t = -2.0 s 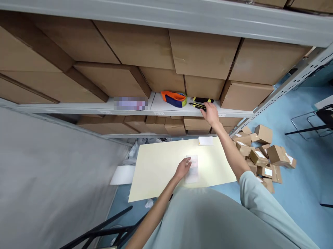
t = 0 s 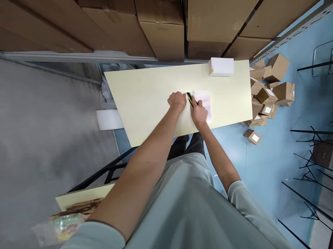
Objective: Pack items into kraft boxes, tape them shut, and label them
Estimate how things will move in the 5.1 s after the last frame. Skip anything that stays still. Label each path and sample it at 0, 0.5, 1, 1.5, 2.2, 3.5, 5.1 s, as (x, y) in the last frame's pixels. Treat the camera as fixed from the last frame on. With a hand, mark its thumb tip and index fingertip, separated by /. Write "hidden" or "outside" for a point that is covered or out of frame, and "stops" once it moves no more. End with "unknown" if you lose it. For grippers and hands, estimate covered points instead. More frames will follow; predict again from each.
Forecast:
slim yellow and black utility knife: (191, 100) (190, 99) (191, 105) (193, 119) (197, 136) outside outside
pink item in white foam wrap: (203, 104) (203, 104) (203, 104) (203, 104) (203, 104) (203, 104) (229, 100)
left hand: (185, 93)/(181, 98) (186, 92)/(180, 95) (187, 92)/(180, 95) (187, 92)/(179, 94) (188, 101)/(183, 103) unknown
right hand: (192, 106)/(192, 96) (192, 105)/(192, 94) (193, 112)/(191, 101) (197, 128)/(193, 117) (203, 142)/(197, 133) outside (234, 102)/(229, 101)

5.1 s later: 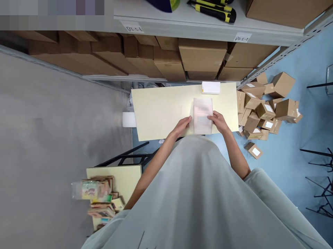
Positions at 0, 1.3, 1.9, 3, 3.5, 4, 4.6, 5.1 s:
pink item in white foam wrap: (203, 116) (153, 128) (117, 126) (136, 104) (137, 102) (141, 103) stops
left hand: (192, 117)/(193, 120) (147, 130)/(153, 127) (121, 143)/(122, 136) (133, 110)/(133, 109) (132, 111)/(132, 110) (73, 170)/(84, 165) outside outside
right hand: (208, 117)/(208, 116) (159, 121)/(168, 121) (114, 135)/(129, 134) (140, 104)/(148, 104) (143, 101)/(148, 102) (90, 141)/(100, 137) outside outside

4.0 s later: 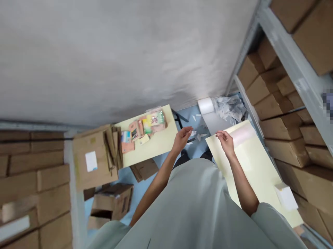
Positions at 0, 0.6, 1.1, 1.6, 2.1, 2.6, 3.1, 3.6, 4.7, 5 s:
long kraft cardboard box: (93, 159) (93, 159) (94, 160) (92, 160) (96, 149) (184, 175) (238, 191) (252, 192) (252, 187) (250, 185)
left hand: (193, 131)/(192, 129) (89, 183)/(100, 182) (100, 176)/(94, 171) (88, 179)/(92, 176) (14, 216)/(41, 201) (136, 181)/(146, 175) (226, 194)/(226, 188) (247, 183)/(260, 177) (247, 178)/(249, 170) (249, 188)/(251, 181)
right hand: (218, 133)/(217, 133) (109, 167)/(119, 161) (71, 185)/(85, 177) (80, 185)/(91, 180) (83, 169)/(96, 156) (193, 205)/(213, 185) (266, 224)/(267, 216) (284, 236)/(270, 236) (271, 221)/(267, 218) (264, 211)/(261, 206)

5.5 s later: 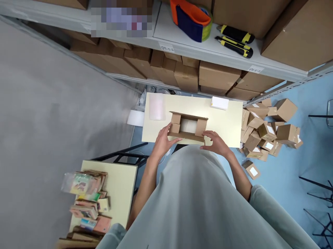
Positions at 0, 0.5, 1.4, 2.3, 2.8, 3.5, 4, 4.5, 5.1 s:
long kraft cardboard box: (188, 127) (186, 125) (185, 123) (190, 122) (197, 123) (197, 125) (195, 127) (193, 129) (190, 130)
orange and blue tape dispenser: (191, 19) (191, 19) (191, 19) (191, 19) (191, 19) (191, 19) (188, 15) (190, 14) (202, 123)
left hand: (180, 136)/(172, 123) (172, 124)/(171, 113) (175, 123)/(175, 119) (177, 121)/(174, 119) (186, 123)/(183, 121) (187, 124)/(185, 123) stops
right hand: (199, 148)/(200, 135) (205, 129)/(208, 119) (204, 126)/(204, 122) (206, 124)/(207, 119) (212, 124)/(213, 122) (210, 92)/(212, 85) (189, 31)/(196, 23) (190, 33)/(195, 22) (204, 131)/(204, 129)

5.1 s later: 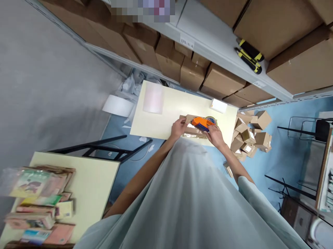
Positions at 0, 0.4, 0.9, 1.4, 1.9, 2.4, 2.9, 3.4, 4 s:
long kraft cardboard box: (194, 129) (197, 127) (199, 124) (202, 123) (199, 124) (199, 124) (199, 124) (199, 124) (196, 124)
orange and blue tape dispenser: (203, 124) (203, 127) (206, 127) (206, 130) (204, 135) (205, 136) (215, 139) (214, 129) (212, 126)
left hand: (187, 124)/(187, 121) (186, 124)/(186, 119) (196, 128)/(195, 124) (197, 127)/(198, 126) (195, 129)/(194, 127) (195, 129)/(194, 130) (185, 126)/(184, 127) (180, 120)/(178, 121) (186, 121)/(182, 122)
right hand: (205, 131)/(204, 129) (200, 131)/(202, 129) (204, 134)/(207, 131) (205, 138)/(209, 136) (204, 143)/(208, 141) (205, 144)/(210, 142) (215, 145)/(221, 145) (212, 133)/(222, 135) (208, 131)/(217, 132)

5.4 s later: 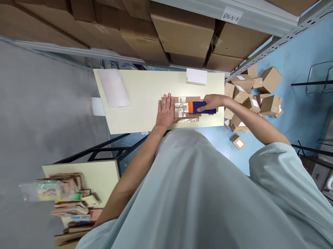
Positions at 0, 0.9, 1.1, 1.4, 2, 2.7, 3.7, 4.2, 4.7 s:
long kraft cardboard box: (182, 109) (192, 106) (187, 105) (171, 102) (134, 106) (129, 107) (134, 103) (132, 105) (132, 107)
orange and blue tape dispenser: (201, 107) (212, 103) (216, 101) (218, 100) (155, 40) outside outside stops
left hand: (187, 116)/(175, 97) (188, 116)/(174, 97) (187, 117)/(174, 97) (177, 116)/(171, 95) (160, 116)/(153, 98) (157, 115)/(153, 96) (162, 115)/(150, 96) (144, 104)/(141, 101) (146, 103)/(149, 105)
right hand: (196, 114)/(204, 112) (204, 109)/(212, 107) (212, 107)/(216, 102) (215, 105)/(222, 103) (149, 52)/(173, 59) outside (169, 109)/(177, 97) (167, 100)/(177, 100) (166, 99)/(177, 101)

